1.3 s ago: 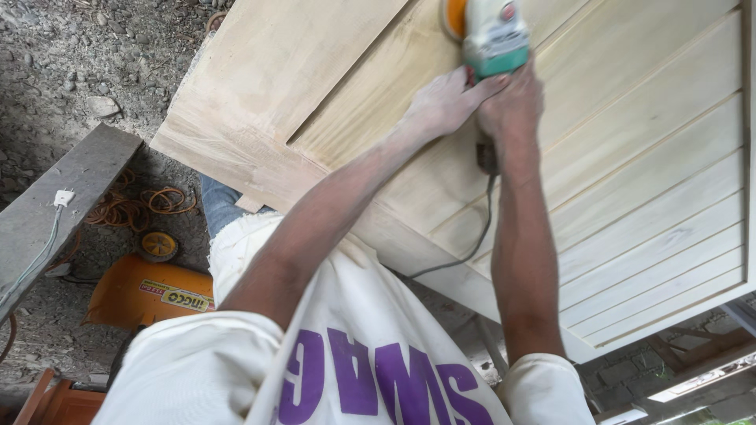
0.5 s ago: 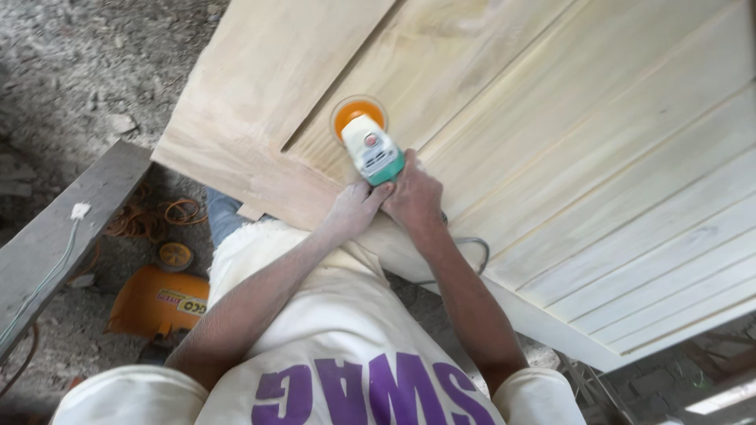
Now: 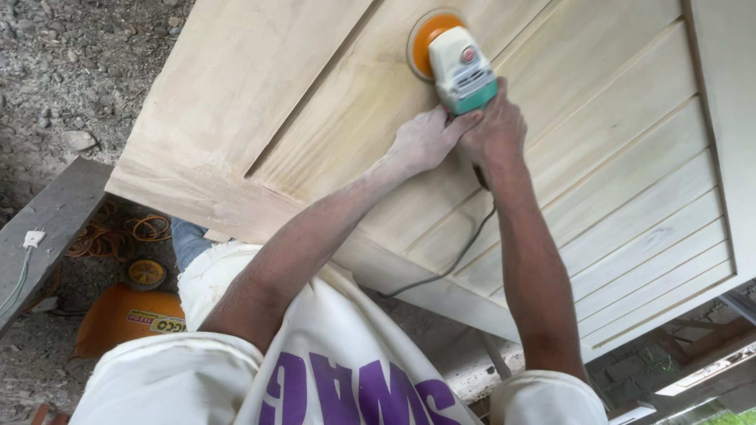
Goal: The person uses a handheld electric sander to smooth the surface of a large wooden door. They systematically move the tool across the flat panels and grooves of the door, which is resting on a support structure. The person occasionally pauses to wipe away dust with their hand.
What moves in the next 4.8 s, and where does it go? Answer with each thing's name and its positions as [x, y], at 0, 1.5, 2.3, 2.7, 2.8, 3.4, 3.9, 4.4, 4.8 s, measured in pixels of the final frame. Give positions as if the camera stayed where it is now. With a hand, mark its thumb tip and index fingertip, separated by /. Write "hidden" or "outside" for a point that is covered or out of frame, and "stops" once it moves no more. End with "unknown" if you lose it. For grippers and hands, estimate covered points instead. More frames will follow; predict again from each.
green corded angle grinder with sanding disc: [471, 96] [495, 35] outside [544, 1] [515, 38] outside outside [489, 41] outside
left hand: [476, 115]/[448, 122] [491, 60]/[466, 74] [576, 12]/[536, 28] [549, 25]/[514, 37] [525, 52]/[495, 65] outside/[541, 3] outside/[539, 13] [500, 58]/[478, 66] outside
right hand: [464, 111]/[491, 84] [475, 59]/[513, 32] [560, 11]/outside [534, 21]/[567, 2] [509, 49]/[547, 22] outside outside [486, 64]/[521, 33] outside

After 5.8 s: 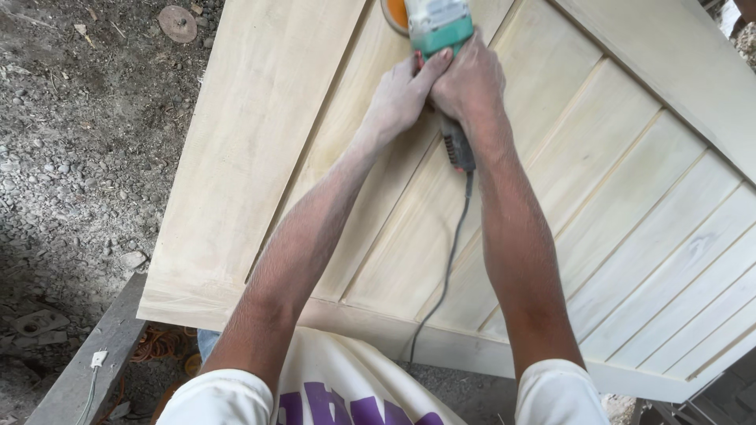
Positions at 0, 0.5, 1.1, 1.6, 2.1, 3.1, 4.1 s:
green corded angle grinder with sanding disc: [442, 38] [458, 8] [486, 21] [461, 19] [520, 65] [502, 120] [393, 266]
left hand: [446, 56]/[434, 77] [461, 22]/[449, 47] [490, 29]/[470, 59] [471, 11]/[457, 49] [524, 80]/[494, 91] [501, 112]/[495, 103] [398, 280]/[390, 285]
right hand: [426, 54]/[465, 38] [439, 28]/[471, 17] [463, 32]/[500, 17] [447, 15]/[473, 22] [501, 75]/[528, 58] [505, 104]/[515, 92] [399, 277]/[414, 251]

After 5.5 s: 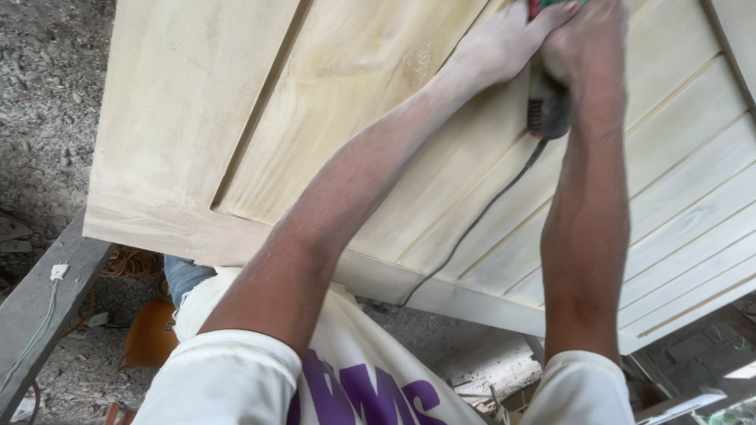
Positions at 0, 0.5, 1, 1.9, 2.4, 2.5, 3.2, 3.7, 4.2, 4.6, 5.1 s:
green corded angle grinder with sanding disc: [550, 41] [449, 142] [351, 245] [300, 243] [334, 261] [324, 254] [313, 227] [326, 217] [344, 217] [331, 214] [327, 241]
left hand: [569, 3]/[547, 20] [447, 131]/[435, 124] [346, 265]/[337, 255] [297, 264]/[295, 258] [333, 286]/[319, 276] [324, 279]/[313, 267] [312, 252]/[312, 243] [323, 244]/[321, 232] [337, 242]/[329, 234] [329, 241]/[327, 233] [325, 265]/[323, 256]
right hand: [567, 24]/[584, 0] [461, 127]/[492, 92] [350, 257]/[367, 241] [301, 258]/[320, 237] [320, 268]/[349, 255] [314, 264]/[340, 249] [320, 239]/[337, 218] [320, 230]/[348, 208] [336, 231]/[361, 212] [340, 224]/[356, 205] [329, 252]/[347, 235]

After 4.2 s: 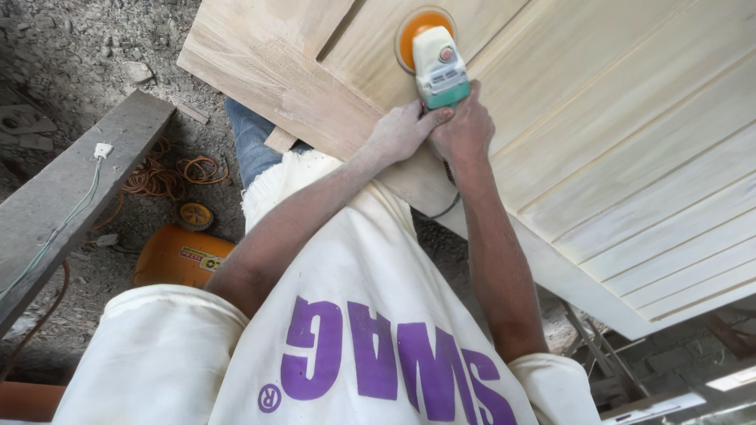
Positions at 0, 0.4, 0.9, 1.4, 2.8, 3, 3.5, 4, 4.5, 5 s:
green corded angle grinder with sanding disc: [446, 92] [435, 86] [419, 122] [411, 135] [412, 107] [434, 99] [472, 62] [493, 66] outside [486, 118]
left hand: [442, 111]/[419, 118] [438, 106]/[420, 113] [421, 141]/[406, 144] [414, 154]/[396, 158] [415, 126]/[400, 129] [435, 118]/[413, 123] [473, 80]/[446, 89] [498, 81]/[471, 83] [412, 131]/[425, 86] [346, 141]/[349, 93]
right hand: [433, 109]/[465, 89] [439, 102]/[461, 80] [417, 136]/[438, 121] [403, 150]/[430, 130] [413, 124]/[435, 103] [435, 116]/[462, 90] [464, 73]/[503, 45] [488, 84]/[521, 53] outside [484, 125]/[466, 103]

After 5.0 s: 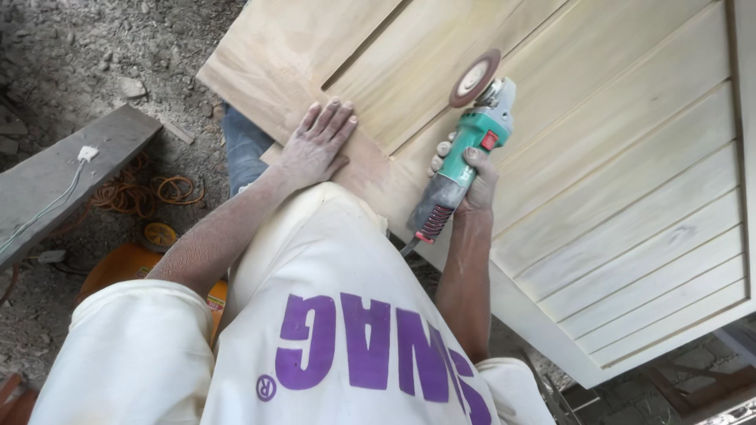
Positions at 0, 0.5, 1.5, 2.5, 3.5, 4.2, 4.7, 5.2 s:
green corded angle grinder with sanding disc: [470, 148] [404, 145] [430, 292] [240, 307] [113, 224] [119, 180] outside outside
left hand: [345, 160]/[354, 119] [337, 177]/[334, 172] [252, 64]/[232, 11] [203, 147]/[190, 124] outside outside outside outside
right hand: [469, 152]/[454, 135] [423, 153]/[388, 138] [418, 301]/[419, 258] [227, 295]/[230, 301] [88, 196]/[98, 210] [100, 146]/[117, 169] outside outside

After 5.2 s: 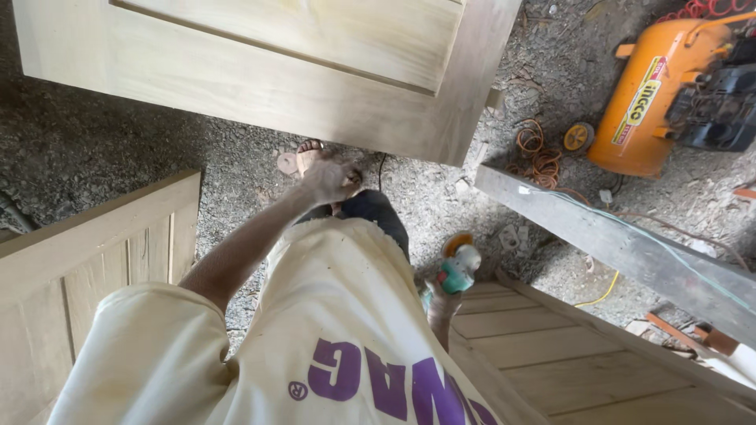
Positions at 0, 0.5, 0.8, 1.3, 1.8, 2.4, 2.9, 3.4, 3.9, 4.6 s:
green corded angle grinder with sanding disc: [452, 275] [501, 251] [493, 254] [496, 284] [492, 291] [466, 252] [488, 282] [456, 289] [465, 268] [456, 120]
left hand: [357, 191]/[357, 156] [458, 301]/[453, 265] [455, 298]/[454, 259] [448, 312]/[457, 276] [447, 326]/[452, 288] [422, 297]/[426, 255] [218, 89]/[159, 30] [248, 70]/[214, 12] [339, 157]/[345, 103] [321, 112]/[261, 54]
right hand: [428, 272]/[444, 270] [486, 254]/[493, 238] [496, 275]/[500, 238] [523, 312]/[507, 267] [510, 313]/[501, 274] [454, 244]/[458, 237] [473, 273]/[491, 271] [443, 277]/[455, 280] [450, 257]/[464, 255] [450, 127]/[443, 122]

